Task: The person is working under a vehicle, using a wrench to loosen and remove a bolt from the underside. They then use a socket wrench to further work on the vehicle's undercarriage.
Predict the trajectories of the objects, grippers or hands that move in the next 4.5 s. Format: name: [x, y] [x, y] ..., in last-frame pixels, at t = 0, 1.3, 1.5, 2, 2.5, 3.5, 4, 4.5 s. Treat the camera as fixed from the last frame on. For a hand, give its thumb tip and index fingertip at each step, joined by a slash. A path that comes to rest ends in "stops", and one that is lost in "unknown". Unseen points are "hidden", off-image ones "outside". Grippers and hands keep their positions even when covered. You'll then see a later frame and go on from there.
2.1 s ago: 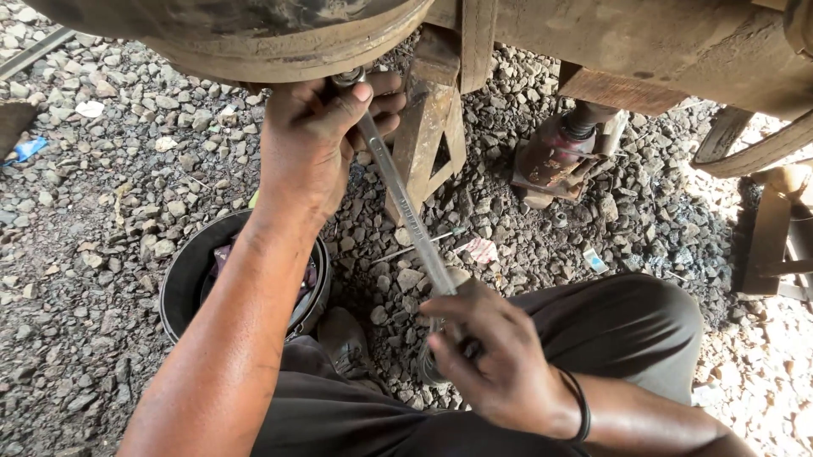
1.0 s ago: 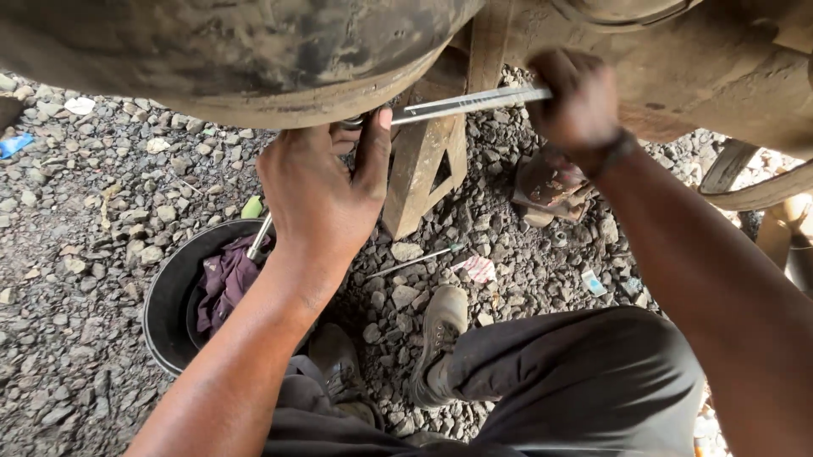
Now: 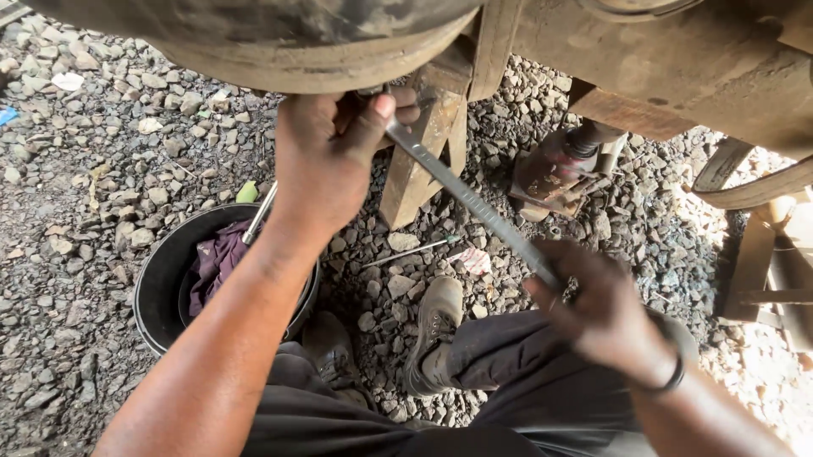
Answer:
long steel ring spanner: [467, 197] [486, 131] [451, 75] [464, 143] [485, 184] [470, 206] [466, 184] [463, 59]
left hand: [383, 97]/[389, 81] [395, 99]/[369, 114] [397, 102]/[368, 124] [378, 109]/[363, 110] [375, 104]/[383, 96] [382, 90]/[382, 88] [394, 89]/[373, 101] [409, 107]/[369, 135]
right hand: [530, 281]/[532, 251] [555, 135]/[559, 134] [492, 44]/[497, 38] [519, 173]/[515, 161] [563, 247]/[568, 235] [524, 279]/[529, 257] [554, 247]/[540, 224] [484, 25]/[488, 16]

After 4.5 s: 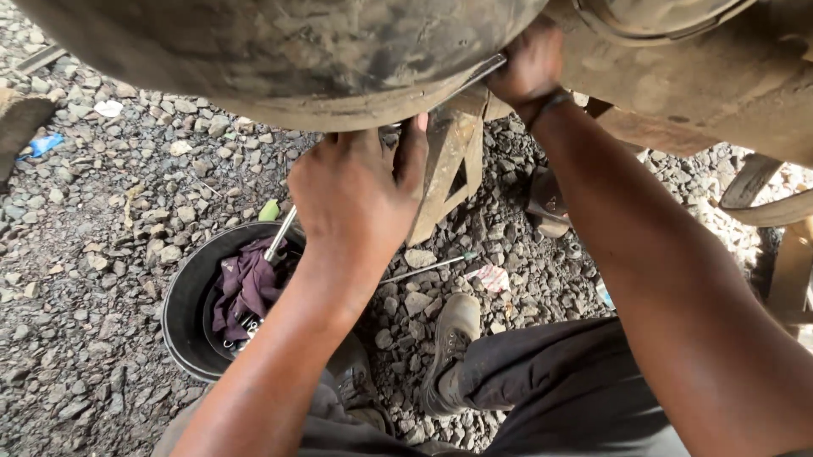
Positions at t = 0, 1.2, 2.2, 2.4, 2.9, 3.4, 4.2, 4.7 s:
long steel ring spanner: [473, 76] [423, 298] [411, 290] [407, 285] [409, 285] [402, 287] [434, 306] [434, 306]
threaded steel bolt: hidden hidden hidden hidden hidden [285, 281] [392, 177] [443, 183]
left hand: [422, 123]/[383, 149] [364, 115]/[376, 110] [303, 296]/[299, 292] [308, 288]/[309, 284] [311, 284]/[312, 283] [286, 284]/[279, 283] [383, 185]/[389, 170] [432, 183]/[439, 168]
right hand: [494, 44]/[498, 36] [452, 304]/[449, 298] [448, 303]/[447, 293] [443, 306]/[441, 294] [441, 310]/[444, 302] [425, 301]/[426, 293] [408, 201]/[397, 193] [468, 188]/[439, 210]

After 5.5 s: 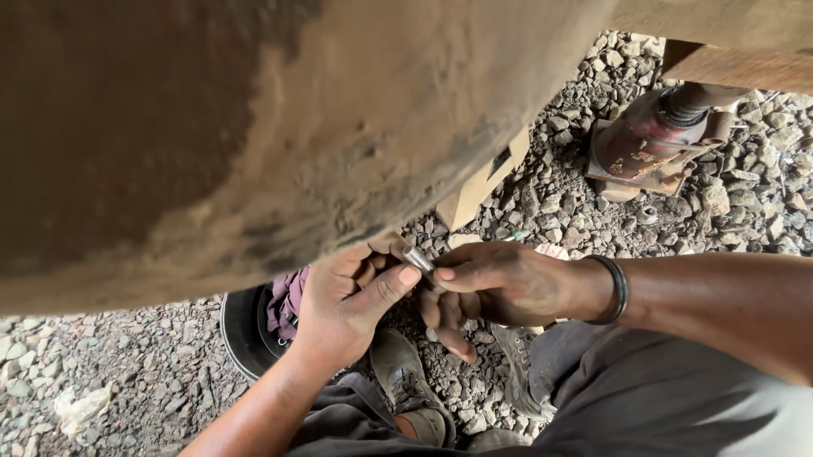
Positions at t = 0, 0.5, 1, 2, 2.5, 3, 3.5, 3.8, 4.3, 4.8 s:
threaded steel bolt: [420, 263] [477, 314] [484, 319] [476, 318] [443, 284] hidden hidden hidden hidden hidden
left hand: [410, 275]/[411, 256] [465, 321]/[448, 310] [480, 330]/[472, 278] [467, 322]/[471, 287] [451, 295]/[443, 268] [410, 243]/[404, 223] [398, 249]/[395, 236] [394, 255]/[388, 244] [409, 274]/[402, 265] [403, 288]/[393, 273]
right hand: [444, 272]/[435, 317] [490, 312]/[479, 378] [499, 312]/[479, 385] [491, 306]/[468, 349] [471, 288]/[448, 306] [433, 23]/[410, 29] [447, 24]/[427, 15] [407, 4]/[381, 11] [398, 6]/[360, 40] [281, 10]/[295, 3]

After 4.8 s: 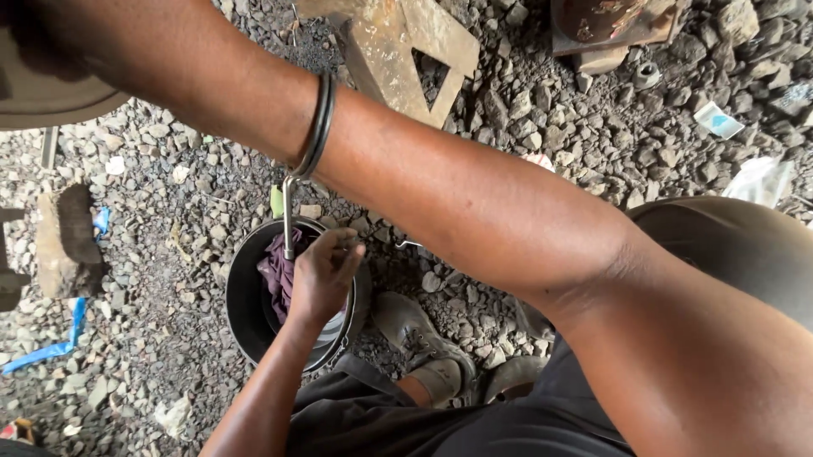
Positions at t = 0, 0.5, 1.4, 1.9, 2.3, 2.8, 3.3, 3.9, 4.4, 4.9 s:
left hand: [361, 250]/[351, 237] [364, 249]/[355, 236] [365, 249]/[357, 243] [363, 248]/[353, 238] [364, 250]/[355, 245] [363, 237]/[350, 220] [364, 243]/[352, 222] [365, 244]/[357, 237] [365, 245]/[355, 230] [351, 249]/[342, 231]
right hand: [21, 15]/outside outside/[15, 25] outside outside outside outside outside outside outside [225, 22]/[226, 68]

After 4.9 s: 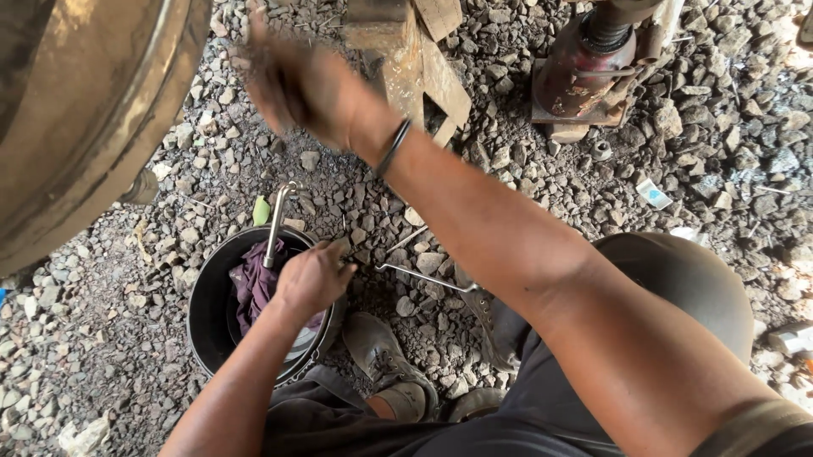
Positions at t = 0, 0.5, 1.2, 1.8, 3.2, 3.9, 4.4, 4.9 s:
long steel ring spanner: [427, 277] [412, 262] [290, 138] [234, 226] [405, 264] [420, 270] stops
long L-shaped socket wrench: [273, 234] [273, 234] [273, 234] hidden [269, 238] [243, 246] [42, 306] [44, 216]
left hand: [350, 267]/[341, 249] [343, 279]/[331, 262] [341, 266]/[325, 235] [195, 219]/[182, 153] [278, 254]/[269, 247] [282, 223]/[277, 219] [155, 244]/[109, 263] [138, 183]/[84, 159]
right hand: [281, 48]/[277, 86] [431, 288]/[433, 285] [345, 139]/[355, 129] [349, 180]/[363, 167] [424, 258]/[417, 251] [245, 108]/[243, 139] [196, 203]/[179, 183] [205, 169]/[190, 153]

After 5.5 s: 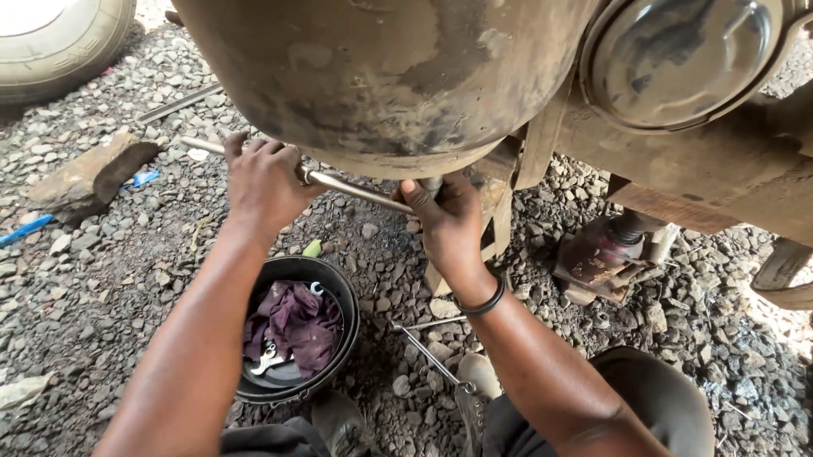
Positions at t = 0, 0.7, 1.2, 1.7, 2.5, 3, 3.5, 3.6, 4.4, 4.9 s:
long L-shaped socket wrench: [311, 175] [302, 172] [281, 252] [329, 341] [301, 170] [431, 197] [430, 195] [358, 190] [269, 231] [332, 353]
left hand: [322, 184]/[296, 173] [286, 176]/[286, 173] [287, 265]/[248, 270] [299, 386]/[279, 382] [260, 170]/[270, 171] [318, 106]/[311, 91] [323, 122]/[316, 109] [279, 167]/[291, 135] [239, 239]/[223, 242] [288, 436]/[265, 430]
right hand: [407, 184]/[411, 183] [405, 189]/[408, 186] [410, 191]/[408, 170] [420, 197]/[413, 203] [407, 187]/[419, 177] [408, 188]/[421, 181] [405, 190]/[422, 190] [405, 191]/[419, 187] [401, 190]/[405, 172] [405, 201]/[403, 204]

